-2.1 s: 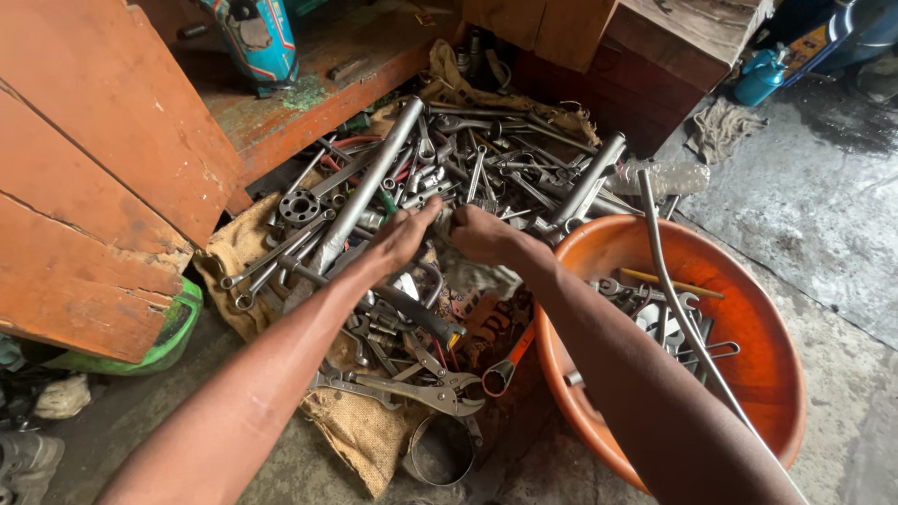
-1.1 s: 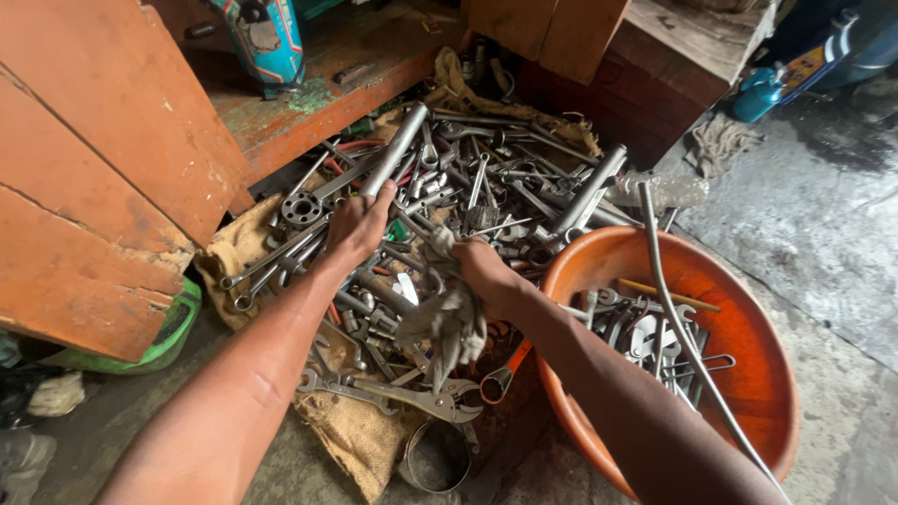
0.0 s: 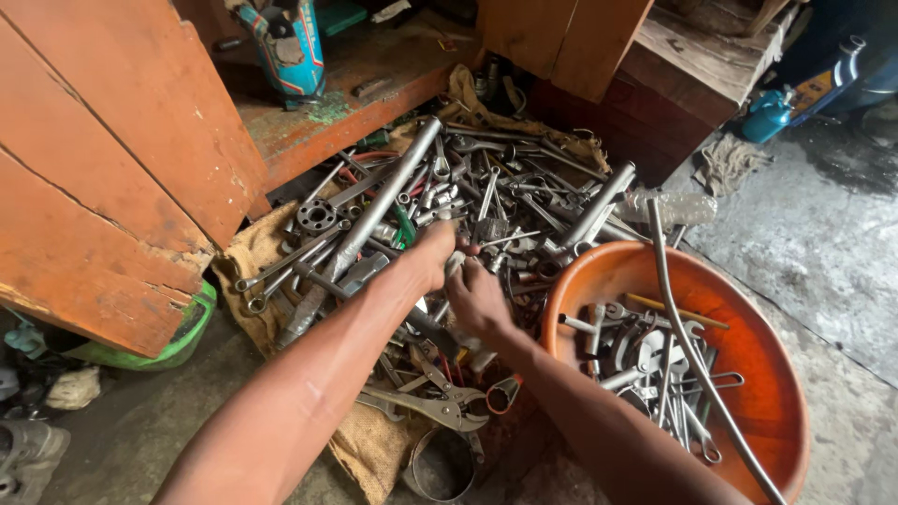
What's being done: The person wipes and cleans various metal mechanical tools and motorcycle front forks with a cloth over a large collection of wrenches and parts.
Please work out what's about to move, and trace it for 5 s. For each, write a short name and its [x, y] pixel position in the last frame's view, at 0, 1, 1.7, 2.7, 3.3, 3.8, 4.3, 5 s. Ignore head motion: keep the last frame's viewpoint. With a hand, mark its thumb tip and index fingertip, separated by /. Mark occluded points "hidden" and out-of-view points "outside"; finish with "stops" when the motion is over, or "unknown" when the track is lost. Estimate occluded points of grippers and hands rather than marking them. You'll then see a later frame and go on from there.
grey wiping cloth: [456, 267] [486, 280] [480, 272] [480, 302] [477, 289] [507, 229] [498, 228] [472, 273]
heavy T-handle puller with hex head: hidden hidden [450, 237] hidden [449, 214] [447, 217] [455, 222] [445, 236]
left hand: [443, 217]/[461, 238] [443, 268]/[441, 271] [458, 224]/[454, 250] [462, 205]/[456, 226] [463, 214]/[458, 235] [459, 212]/[445, 239] [469, 218]/[452, 247] [461, 215]/[439, 244]
right hand: [458, 267]/[454, 275] [485, 231]/[480, 237] [486, 258]/[469, 228] [467, 236]/[455, 245] [482, 248]/[477, 262] [467, 242]/[471, 254] [475, 256]/[481, 264] [459, 247]/[465, 265]

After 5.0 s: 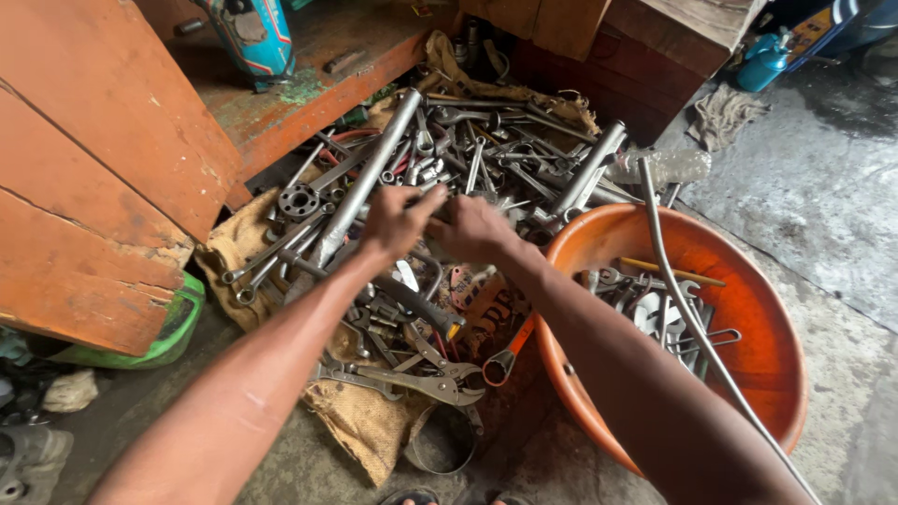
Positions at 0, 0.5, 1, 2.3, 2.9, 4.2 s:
grey wiping cloth: [452, 250] [441, 253] [459, 248] [461, 264] [476, 279] [479, 264]
heavy T-handle puller with hex head: [421, 213] [425, 217] [418, 218] [425, 216] [448, 233] [416, 230]
left hand: [436, 190]/[417, 223] [419, 202]/[410, 234] [403, 186]/[386, 222] [415, 187]/[396, 220] [414, 184]/[412, 222] [427, 234]/[421, 219]
right hand: [437, 224]/[444, 242] [429, 244]/[437, 249] [478, 213]/[461, 213] [465, 230]/[459, 247] [462, 231]/[445, 239] [443, 234]/[449, 229]

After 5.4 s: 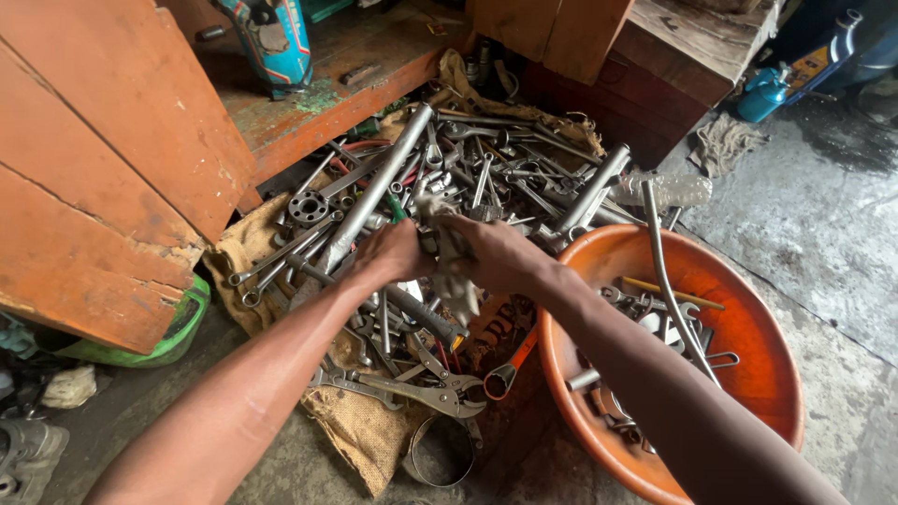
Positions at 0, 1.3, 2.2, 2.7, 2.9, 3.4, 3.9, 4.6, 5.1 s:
grey wiping cloth: [452, 267] [464, 259] [459, 327] [494, 276] [470, 298] [474, 259] [468, 237] [453, 213] [458, 211]
heavy T-handle puller with hex head: [427, 241] hidden [571, 243] [638, 326] stops
thin T-handle socket wrench: hidden hidden hidden hidden hidden hidden [434, 247] [432, 213] [432, 177]
left hand: [422, 256]/[416, 258] [442, 226]/[428, 243] [589, 258]/[572, 247] [571, 213]/[569, 221] [444, 248]/[461, 228] [381, 251]/[378, 244] [431, 249]/[431, 246] [426, 236]/[426, 226] [428, 178]/[429, 181]
right hand: [458, 260]/[439, 220] [475, 211]/[478, 216] [461, 295]/[450, 306] [505, 248]/[489, 257] [480, 269]/[481, 279] [479, 270]/[473, 245] [475, 221]/[479, 226] [451, 200]/[458, 192] [468, 178]/[466, 184]

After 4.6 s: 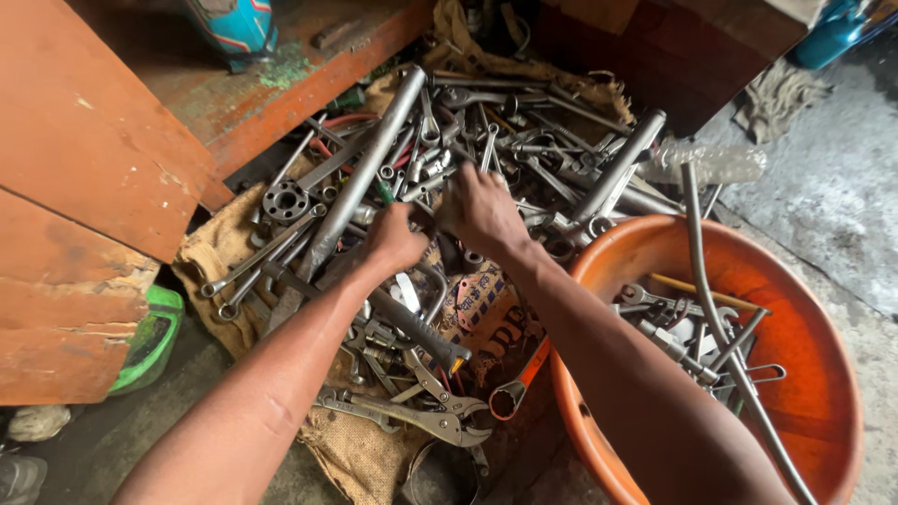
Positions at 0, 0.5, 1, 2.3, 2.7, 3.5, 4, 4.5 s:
grey wiping cloth: [452, 213] [456, 218] [449, 249] [464, 260] [438, 270] [447, 293] [478, 308] [461, 312]
thin T-handle socket wrench: [428, 210] [423, 178] [450, 192] [468, 265] [476, 291] [358, 212] [350, 213] [691, 349]
left hand: [422, 239]/[422, 225] [417, 182]/[419, 182] [465, 201]/[464, 182] [432, 182]/[431, 208] [424, 200]/[436, 204] [291, 157]/[300, 160] [248, 168]/[276, 175] [442, 182]/[449, 213]
right hand: [449, 198]/[457, 188] [467, 178]/[465, 185] [447, 211]/[449, 200] [477, 195]/[471, 220] [433, 225]/[413, 240] [405, 248]/[412, 263] [489, 245]/[482, 267] [471, 264]/[473, 276]

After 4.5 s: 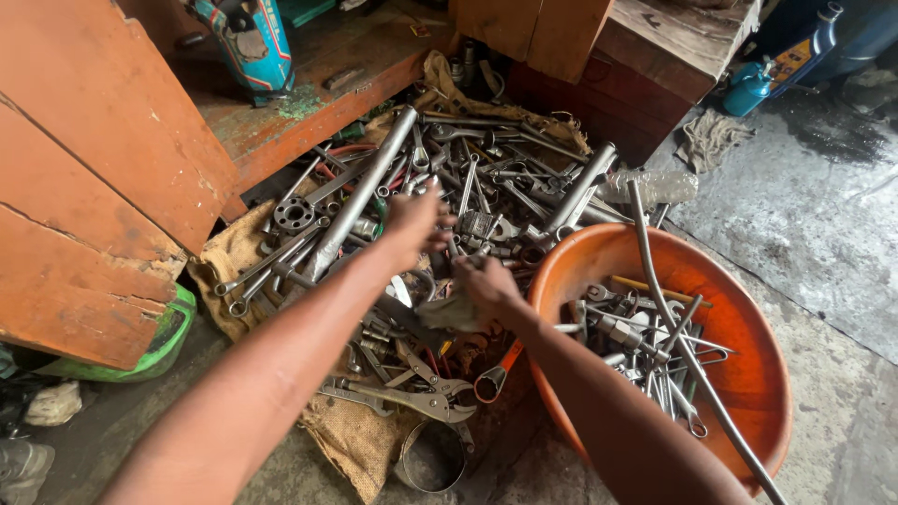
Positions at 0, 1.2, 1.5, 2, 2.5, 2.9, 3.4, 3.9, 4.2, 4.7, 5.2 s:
grey wiping cloth: [452, 306] [476, 251] [453, 250] [461, 249] [449, 242] [476, 235] [436, 242] [440, 254] [440, 245] [455, 237] [457, 235]
short metal socket: hidden [406, 249] [407, 248] [409, 246] [395, 244] [383, 243] [399, 243] [416, 242] [423, 235] [435, 229] [416, 251]
left hand: [438, 184]/[444, 211] [407, 228]/[409, 244] [411, 227]/[428, 244] [413, 226]/[418, 234] [375, 227]/[374, 245] [375, 215]/[390, 219] [417, 198]/[445, 217] [418, 236]/[429, 246] [423, 228]/[437, 240] [436, 231]/[455, 237] [421, 230]/[437, 233]
right hand: [461, 262]/[463, 276] [484, 257]/[477, 243] [467, 228]/[458, 220] [488, 224]/[462, 215] [489, 189]/[473, 211] [487, 206]/[468, 184] [447, 230]/[446, 215] [438, 229]/[431, 235] [438, 229]/[434, 221] [463, 230]/[456, 223] [497, 217]/[468, 217]

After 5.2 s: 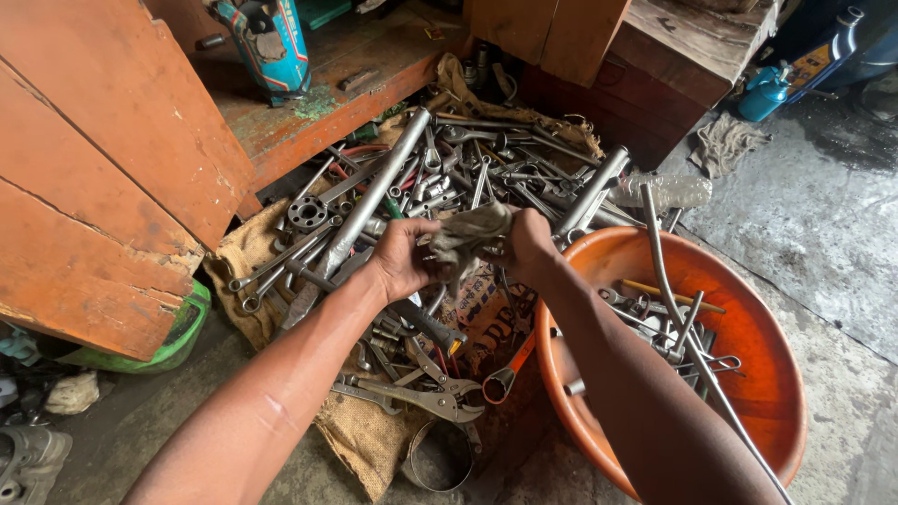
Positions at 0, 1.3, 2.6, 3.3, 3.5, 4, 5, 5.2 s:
grey wiping cloth: [469, 236] [462, 274] [468, 277] [468, 274] [466, 274] [459, 270] [458, 272] [467, 271]
short metal socket: [428, 250] [444, 231] [444, 234] [446, 223] [442, 224] [438, 222] [439, 222] [447, 224]
left hand: [434, 229]/[449, 233] [442, 225]/[443, 227] [445, 229]/[453, 233] [441, 217]/[440, 214] [437, 215]/[436, 214] [435, 214]/[429, 213] [433, 214]/[422, 212] [437, 224]/[428, 218]
right hand: [509, 218]/[480, 218] [451, 246]/[445, 225] [454, 229]/[456, 233] [458, 226]/[456, 223] [454, 226]/[456, 224] [454, 221]/[456, 211] [455, 223]/[448, 220] [459, 223]/[456, 221]

